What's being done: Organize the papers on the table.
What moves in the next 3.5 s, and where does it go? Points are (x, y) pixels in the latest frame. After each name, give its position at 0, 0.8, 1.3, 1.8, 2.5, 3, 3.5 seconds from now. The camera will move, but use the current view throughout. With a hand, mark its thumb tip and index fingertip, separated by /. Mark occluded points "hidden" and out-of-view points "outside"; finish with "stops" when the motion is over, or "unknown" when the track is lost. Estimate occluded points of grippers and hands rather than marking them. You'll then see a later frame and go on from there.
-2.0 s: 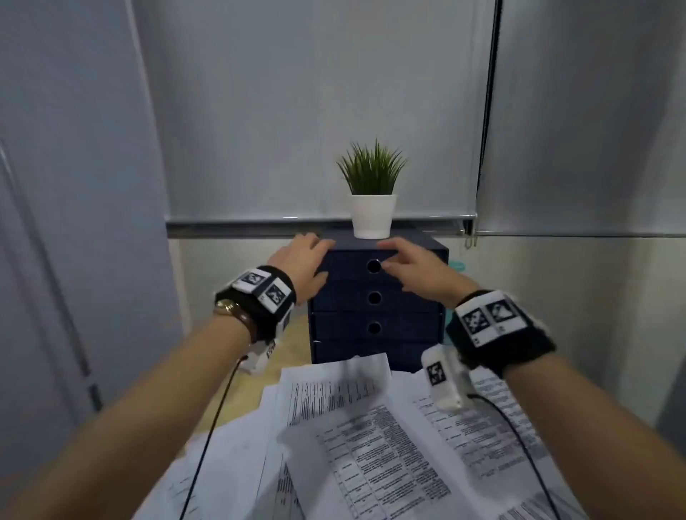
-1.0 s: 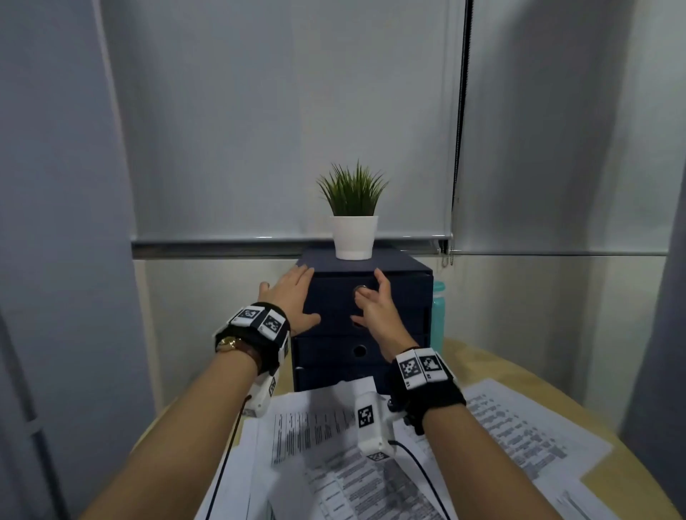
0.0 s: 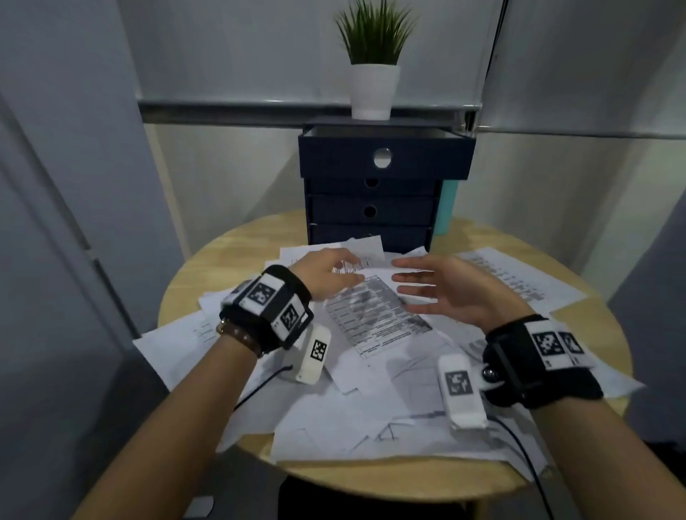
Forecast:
stack of printed papers: (370, 316) (382, 349) (398, 344) (393, 314) stops
left hand: (361, 274)/(357, 261) (352, 293)/(331, 300) (351, 301)/(338, 307) (338, 294)/(309, 290) (346, 289)/(325, 295) (337, 282)/(301, 282) (311, 276)/(302, 268)
right hand: (410, 261)/(392, 267) (399, 325)/(410, 311) (416, 358)/(398, 325) (435, 325)/(452, 306) (427, 293)/(469, 296) (444, 307)/(458, 306) (436, 298)/(447, 297)

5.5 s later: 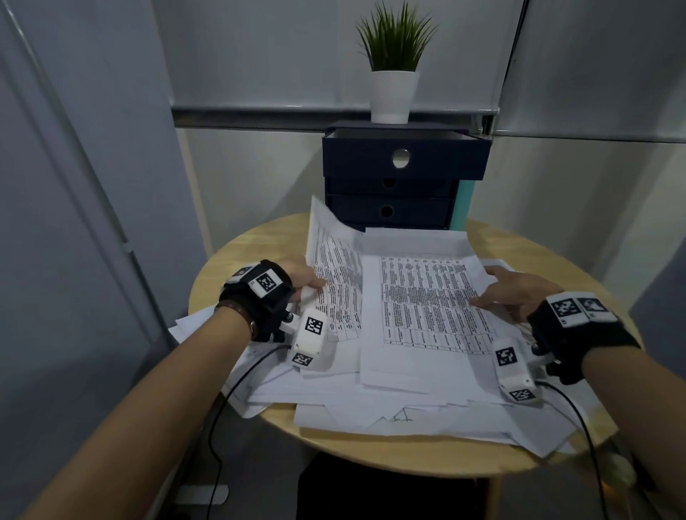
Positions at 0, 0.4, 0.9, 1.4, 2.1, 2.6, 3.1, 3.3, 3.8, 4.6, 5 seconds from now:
stack of printed papers: (413, 309) (416, 313) (419, 313) (418, 308) (418, 313) (421, 316) (412, 316) (410, 322) (415, 322) (417, 318) (423, 314)
left hand: (325, 286)/(309, 285) (325, 277)/(316, 270) (323, 271)/(326, 269) (361, 278)/(334, 285) (317, 244)/(302, 252) (254, 218)/(265, 228) (322, 251)/(317, 258) (332, 241)/(332, 248) (418, 275)/(413, 291) (403, 300)/(385, 277) (360, 277)/(365, 270)
right hand: (474, 308)/(479, 276) (478, 307)/(490, 277) (488, 309)/(495, 275) (478, 309)/(487, 301) (466, 317)/(480, 292) (460, 309)/(476, 283) (462, 305)/(453, 299) (458, 289)/(447, 301) (441, 273)/(438, 284) (458, 277)/(462, 285) (469, 251)/(457, 283)

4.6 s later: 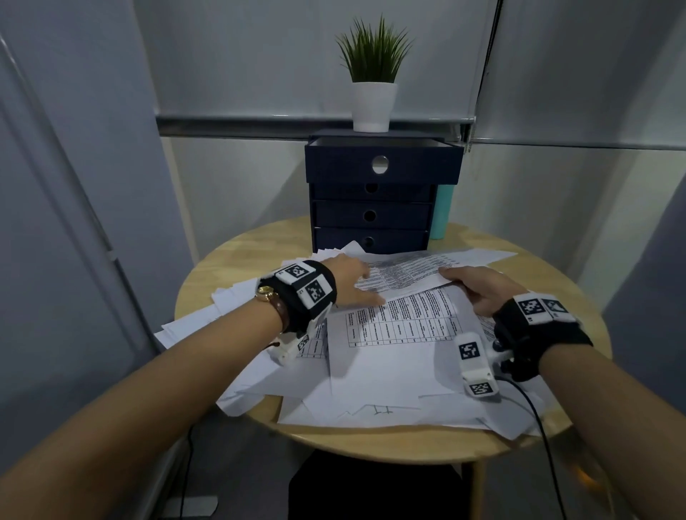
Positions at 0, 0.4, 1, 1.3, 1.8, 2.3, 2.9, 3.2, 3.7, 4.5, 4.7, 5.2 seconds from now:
stack of printed papers: (399, 316) (404, 312) (446, 324) (437, 311) (408, 301) (398, 306) (404, 306) (407, 305) (411, 303) (406, 301) (400, 295) (399, 300)
left hand: (385, 299)/(368, 279) (343, 278)/(349, 272) (437, 312)/(428, 300) (482, 301)/(451, 315) (378, 265)/(352, 269) (329, 265)/(318, 271) (316, 275)/(302, 281) (332, 261)/(315, 268) (313, 244)/(287, 252) (332, 275)/(319, 272) (292, 235)/(282, 237) (235, 226)/(233, 245)
right hand: (438, 276)/(442, 284) (447, 251)/(436, 282) (463, 262)/(443, 297) (451, 300)/(450, 286) (434, 280)/(429, 292) (424, 300)/(432, 295) (464, 310)/(454, 282) (467, 311)/(459, 281) (479, 310)/(473, 286) (465, 311)/(467, 278) (460, 312)/(458, 296) (454, 309)/(461, 305)

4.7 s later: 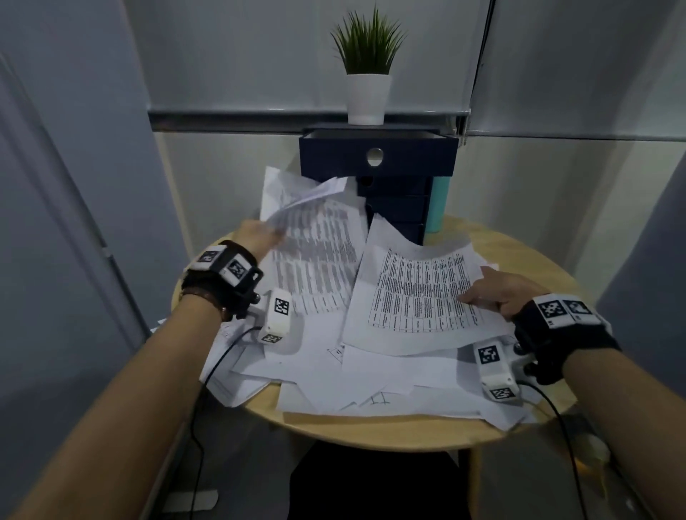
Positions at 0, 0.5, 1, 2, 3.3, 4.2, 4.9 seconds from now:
stack of printed papers: (397, 287) (395, 292) (369, 289) (388, 298) (379, 301) (366, 300) (332, 161)
left hand: (288, 229)/(278, 231) (230, 220)/(229, 240) (288, 257)/(268, 282) (331, 268)/(311, 277) (324, 277)/(309, 282) (318, 288)/(301, 259) (273, 162)/(216, 145)
right hand: (456, 303)/(455, 288) (450, 300)/(458, 297) (443, 300)/(440, 298) (417, 275)/(420, 249) (435, 272)/(435, 275) (417, 291)/(401, 276) (403, 164)/(408, 131)

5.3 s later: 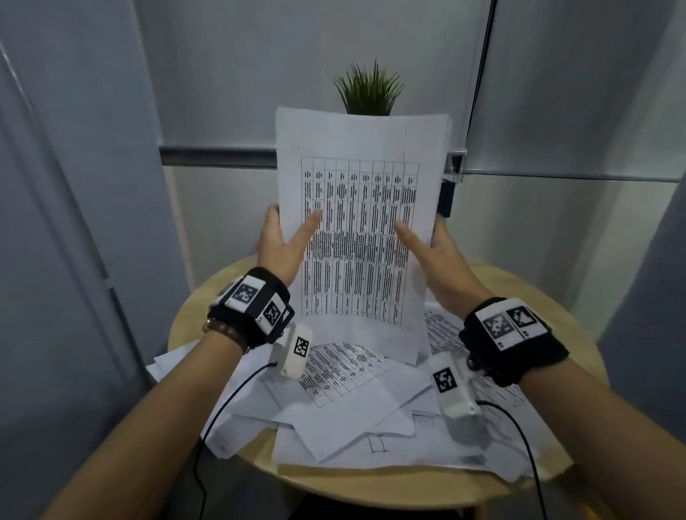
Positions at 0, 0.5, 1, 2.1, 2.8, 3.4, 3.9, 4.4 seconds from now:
stack of printed papers: (359, 236) (355, 236) (353, 237) (337, 226) (235, 300) (253, 311) (264, 320) (295, 325)
left hand: (318, 209)/(295, 201) (317, 250)/(310, 232) (316, 229)/(310, 226) (299, 223)/(270, 224) (199, 295)/(158, 298) (218, 307)/(188, 310) (221, 315)/(190, 317) (241, 324)/(224, 319)
right hand: (396, 225)/(409, 205) (392, 262)/(388, 245) (387, 238)/(389, 228) (381, 147)/(442, 90) (370, 320)/(379, 308) (356, 322)/(370, 311) (386, 301)/(386, 304) (372, 327)/(377, 318)

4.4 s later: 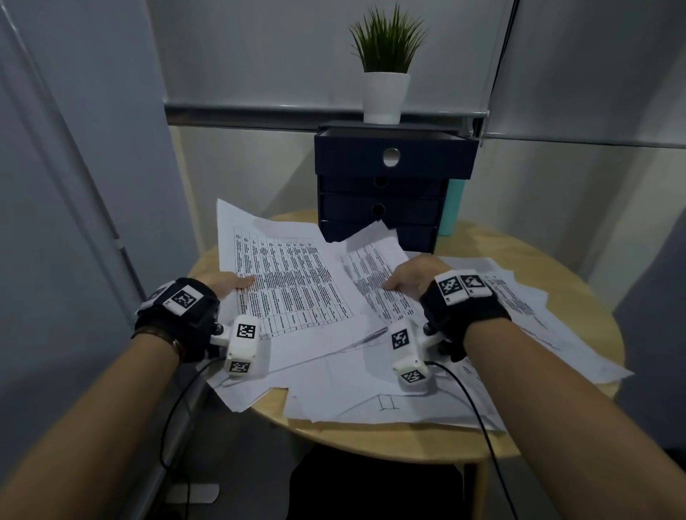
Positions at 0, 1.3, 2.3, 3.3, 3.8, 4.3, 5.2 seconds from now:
stack of printed papers: (305, 287) (304, 292) (322, 285) (317, 303) (326, 286) (328, 285) (311, 299)
left hand: (252, 286)/(235, 280) (261, 289)/(251, 296) (267, 290)/(258, 299) (260, 288)/(252, 295) (267, 274)/(255, 297) (263, 284)/(266, 297) (277, 289)/(261, 296)
right hand: (384, 291)/(390, 283) (398, 244)/(374, 241) (379, 266)/(379, 269) (350, 282)/(366, 275) (369, 258)/(384, 268) (371, 272)/(377, 272) (350, 277)/(358, 274)

